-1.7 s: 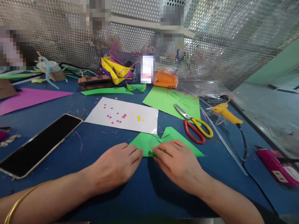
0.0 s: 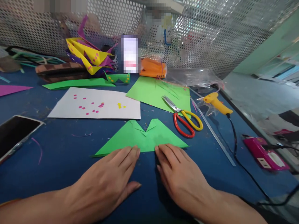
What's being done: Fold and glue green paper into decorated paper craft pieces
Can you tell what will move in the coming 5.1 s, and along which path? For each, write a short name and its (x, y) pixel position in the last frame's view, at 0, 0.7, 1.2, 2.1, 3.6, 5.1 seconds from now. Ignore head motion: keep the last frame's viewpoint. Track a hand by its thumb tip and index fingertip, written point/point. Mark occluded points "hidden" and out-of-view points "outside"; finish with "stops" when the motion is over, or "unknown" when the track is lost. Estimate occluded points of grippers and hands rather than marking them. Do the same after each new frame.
left hand: (140, 178)/(140, 154) (148, 180)/(152, 153) (145, 180)/(153, 153) (149, 185)/(152, 152) (94, 184)/(91, 161) (137, 154)/(137, 155)
right hand: (159, 165)/(155, 150) (167, 163)/(162, 147) (181, 158)/(177, 145) (182, 145)/(189, 117) (150, 169)/(144, 153) (149, 152)/(148, 153)

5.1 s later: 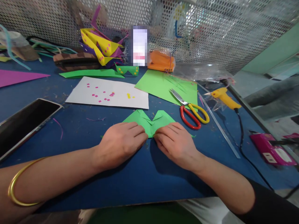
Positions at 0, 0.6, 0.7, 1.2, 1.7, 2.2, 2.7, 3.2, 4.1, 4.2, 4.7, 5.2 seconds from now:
left hand: (145, 138)/(145, 140) (147, 135)/(144, 138) (147, 134)/(144, 137) (145, 131)/(141, 135) (146, 132)/(139, 132) (152, 142)/(149, 139) (151, 150)/(148, 141) (161, 162)/(162, 138) (161, 162)/(161, 136) (163, 162)/(165, 137) (163, 165)/(168, 141) (163, 164)/(167, 140)
right hand: (156, 137)/(155, 139) (157, 133)/(155, 137) (156, 132)/(155, 136) (156, 133)/(158, 136) (157, 133)/(157, 135) (160, 133)/(160, 136) (163, 134)/(166, 135) (164, 133)/(166, 135) (172, 135)/(173, 138) (173, 135)/(173, 138) (178, 134)/(179, 138) (180, 134)/(178, 136)

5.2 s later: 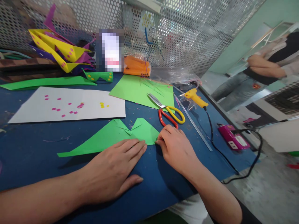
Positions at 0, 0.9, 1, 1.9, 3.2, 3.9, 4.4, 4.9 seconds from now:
left hand: (144, 177)/(147, 149) (153, 171)/(153, 146) (153, 169)/(153, 145) (152, 170)/(152, 147) (152, 168)/(153, 145) stops
right hand: (160, 139)/(159, 142) (163, 139)/(165, 143) (163, 139)/(165, 143) (164, 139)/(168, 144) (168, 139)/(169, 141) (151, 166)/(150, 144) (162, 160)/(163, 143) (167, 157)/(169, 142)

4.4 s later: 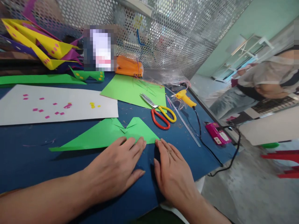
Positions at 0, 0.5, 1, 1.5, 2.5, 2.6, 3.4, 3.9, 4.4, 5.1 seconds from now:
folded green paper triangle: (125, 133) (125, 132) (125, 133) (126, 134) (124, 141) (124, 141) (123, 142) stops
left hand: (146, 167)/(147, 145) (147, 167)/(146, 144) (145, 168)/(146, 145) (123, 143)/(123, 149) (113, 153)/(112, 160) (110, 154)/(109, 161) (104, 156)/(99, 165) (103, 156)/(98, 166) (95, 159)/(91, 169) (85, 164)/(80, 173)
right hand: (156, 158)/(156, 143) (161, 156)/(162, 141) (147, 161)/(146, 144) (147, 161)/(146, 144) (121, 176)/(121, 153) (121, 176)/(121, 154) (123, 176)/(121, 154) (111, 183)/(111, 158) (110, 184)/(111, 157) (109, 186)/(105, 161)

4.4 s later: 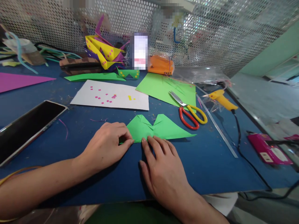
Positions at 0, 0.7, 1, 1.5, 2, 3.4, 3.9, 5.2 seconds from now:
left hand: (131, 138)/(127, 144) (124, 139)/(120, 145) (123, 139)/(121, 145) (123, 139)/(119, 146) (118, 139)/(115, 146) (113, 140)/(109, 146) (109, 140)/(105, 146) (127, 167)/(123, 145)
right hand: (141, 159)/(141, 139) (140, 161)/(137, 141) (138, 163)/(134, 142) (135, 162)/(131, 143) (134, 163)/(128, 143) (129, 165)/(126, 142) (129, 165)/(124, 143) (133, 160)/(133, 140)

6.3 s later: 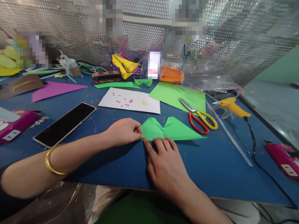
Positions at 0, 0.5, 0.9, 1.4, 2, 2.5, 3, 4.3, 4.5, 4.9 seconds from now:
left hand: (143, 136)/(139, 138) (140, 137)/(134, 139) (129, 137)/(123, 140) (134, 146)/(142, 140) (140, 153)/(142, 138) stops
right hand: (149, 156)/(143, 139) (150, 157)/(144, 139) (150, 157)/(144, 139) (150, 157)/(144, 139) (153, 154)/(149, 138) (171, 151)/(164, 138) (189, 149)/(178, 138) (193, 149)/(183, 139) unknown

